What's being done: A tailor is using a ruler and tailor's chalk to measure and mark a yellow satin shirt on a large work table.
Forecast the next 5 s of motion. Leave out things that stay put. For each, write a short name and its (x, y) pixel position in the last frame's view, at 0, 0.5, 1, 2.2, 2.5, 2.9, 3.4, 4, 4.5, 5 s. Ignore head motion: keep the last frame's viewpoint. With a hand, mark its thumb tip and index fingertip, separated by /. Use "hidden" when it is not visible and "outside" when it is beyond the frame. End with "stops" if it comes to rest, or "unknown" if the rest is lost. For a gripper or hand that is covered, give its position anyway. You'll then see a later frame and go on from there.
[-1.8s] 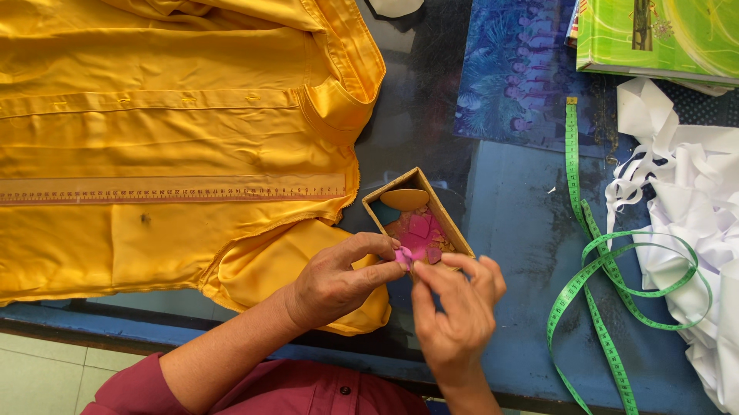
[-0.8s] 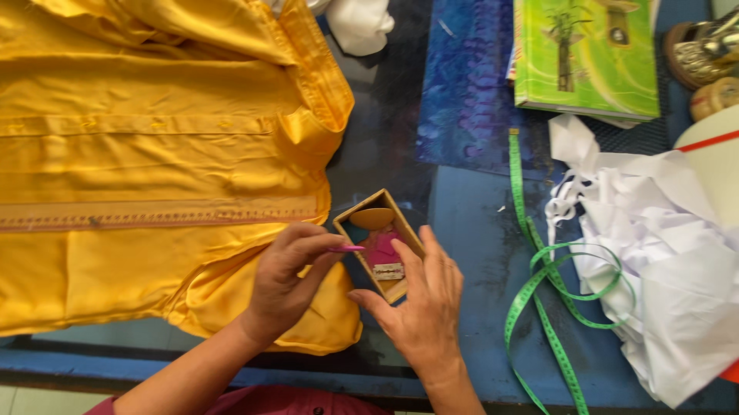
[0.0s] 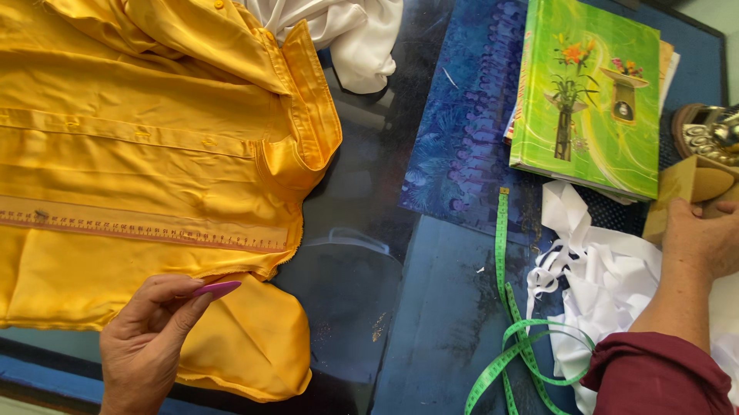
pink triangular tailor's chalk: (217, 289) (178, 298) (202, 348) (381, 358) (387, 361) (428, 348) (443, 347) stops
small cardboard chalk box: (691, 198) hidden hidden (631, 239) stops
yellow satin shirt: (144, 179) (144, 179) (144, 179) (114, 167) (92, 169) (74, 156) (56, 162) (66, 162) (65, 163) (97, 156)
left hand: (214, 306)/(202, 294) (183, 304)/(172, 288) (165, 353)/(183, 337) (265, 379)/(258, 369) (135, 250)/(128, 235) (111, 229)/(111, 186) (52, 350)/(94, 337) (172, 328)/(176, 320) outside/(110, 406) (179, 338)/(178, 329)

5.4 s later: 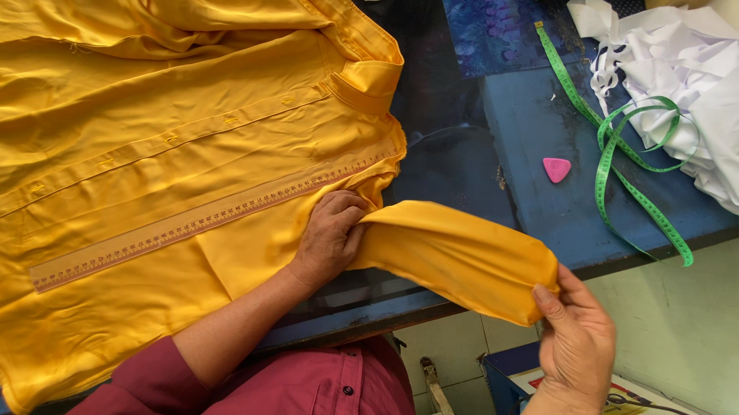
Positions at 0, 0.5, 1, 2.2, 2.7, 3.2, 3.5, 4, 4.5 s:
yellow satin shirt: (191, 167) (208, 164) (193, 159) (182, 170) (189, 168) (196, 165) (192, 166) (199, 164) (204, 162)
left hand: (365, 223)/(367, 224) (480, 268)/(466, 262) (434, 255)/(443, 248) (425, 227)/(437, 248) (433, 230)/(411, 250) (426, 230)/(405, 248) (451, 269)/(457, 265) (430, 264)/(445, 241) (346, 200)/(366, 192)
right hand: (538, 292)/(552, 262) (472, 285)/(509, 245) (464, 263)/(485, 261) (440, 276)/(456, 262) (528, 277)/(506, 302) (493, 268)/(489, 270) (475, 274)/(464, 262) (585, 308)/(548, 270) (553, 282)/(546, 260)

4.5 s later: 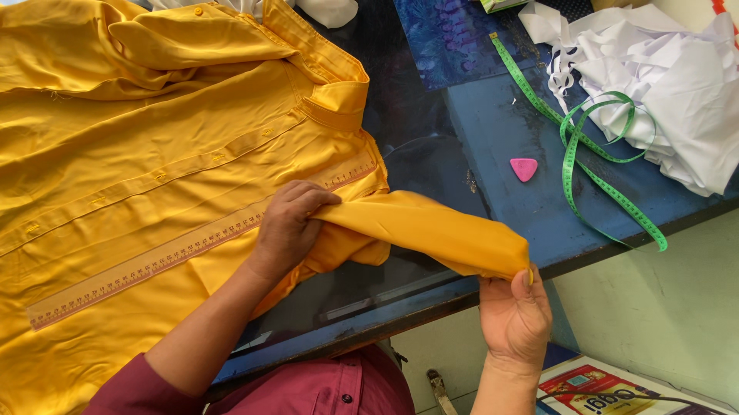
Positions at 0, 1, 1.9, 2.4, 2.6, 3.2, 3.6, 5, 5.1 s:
yellow satin shirt: (179, 190) (234, 166) (176, 198) (174, 200) (176, 199) (167, 203) stops
left hand: (321, 215)/(339, 206) (370, 265)/(377, 268) (393, 294)/(375, 293) (404, 251)/(397, 219) (396, 248)/(395, 253) (378, 231)/(394, 246) (396, 251)/(395, 275) (374, 252)/(380, 235) (369, 244)/(374, 235)
right hand: (523, 277)/(516, 256) (389, 308)/(395, 299) (471, 245)/(478, 236) (411, 311)/(414, 309) (413, 297)/(426, 312) (408, 306)/(410, 280) (401, 277)/(416, 247) (422, 274)/(429, 241) (421, 276)/(434, 243)

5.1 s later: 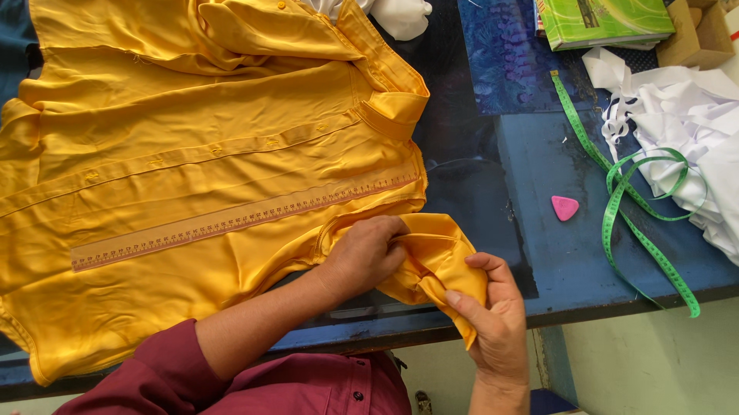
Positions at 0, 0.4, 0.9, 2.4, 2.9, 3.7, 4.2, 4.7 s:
yellow satin shirt: (219, 179) (229, 180) (241, 170) hidden (211, 161) (179, 151) (180, 160) (176, 153)
left hand: (402, 253)/(408, 245) (456, 255)/(451, 258) (349, 208)/(350, 180) (376, 232)/(381, 234) (350, 191)/(346, 197) (278, 286)/(285, 281) (217, 306)/(217, 297) (250, 230)/(246, 233)
right hand: (452, 295)/(468, 264) (458, 274)/(467, 257) (441, 234)/(355, 261) unknown

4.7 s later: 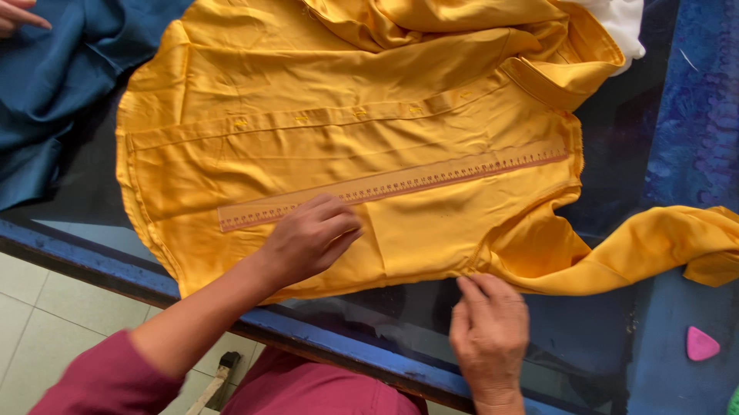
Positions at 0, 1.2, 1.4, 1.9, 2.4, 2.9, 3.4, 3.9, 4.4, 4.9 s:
pink triangular tailor's chalk: (700, 344) (700, 344) (700, 344) (700, 344) (700, 344) (700, 344) (704, 338) (513, 324) (514, 362) (507, 351)
yellow satin shirt: (346, 150) (340, 150) (353, 144) (346, 154) (349, 144) (334, 141) stops
clear plastic ruler: (396, 184) (396, 184) (396, 184) (396, 184) (396, 184) (396, 184) (392, 182) (453, 191) (444, 240) (442, 236)
left hand: (361, 236)/(355, 235) (423, 190)/(441, 179) (349, 166)/(352, 156) (344, 134)/(331, 125) (347, 128)/(338, 113) (421, 184)/(409, 173) (417, 173)/(420, 153) (461, 189)/(442, 182) (407, 138)/(406, 98) (418, 151)/(419, 132)
right hand: (470, 298)/(462, 283) (491, 306)/(520, 296) (498, 301)/(509, 294) (434, 292)/(449, 281) (436, 291)/(450, 279) (565, 323)/(571, 319) (690, 330)/(725, 351) (520, 326)/(513, 313) (511, 347)/(483, 350) (504, 337)/(480, 347)

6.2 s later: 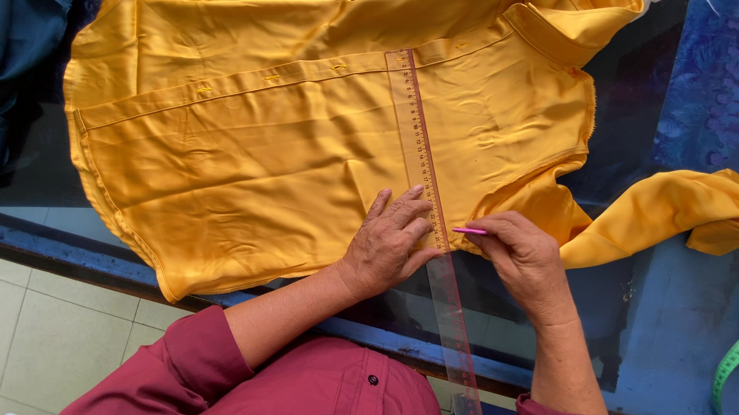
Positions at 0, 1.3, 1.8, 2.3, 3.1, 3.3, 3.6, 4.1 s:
pink triangular tailor's chalk: (470, 231) (512, 280) (474, 315) (475, 312) (482, 311) (480, 325) (448, 337) (414, 293)
yellow satin shirt: (323, 115) (323, 115) (323, 115) (290, 136) (275, 130) (260, 128) (238, 115) (223, 124)
clear plastic ruler: (433, 231) (424, 255) (406, 218) (400, 192) (425, 209) (435, 206) (459, 260) (384, 170)
left hand: (447, 259)/(429, 236) (441, 258)/(428, 237) (377, 273)/(369, 259) (256, 295)/(258, 283) (214, 287)/(199, 274) (197, 281)/(192, 277) (178, 293)/(177, 289) (196, 278)/(206, 272)
right hand: (470, 237)/(466, 229) (513, 283)/(509, 275) (484, 313)/(490, 314) (487, 314)/(500, 324) (495, 319)/(503, 332) (496, 334)/(493, 340) (470, 349)/(463, 350) (440, 302)/(437, 303)

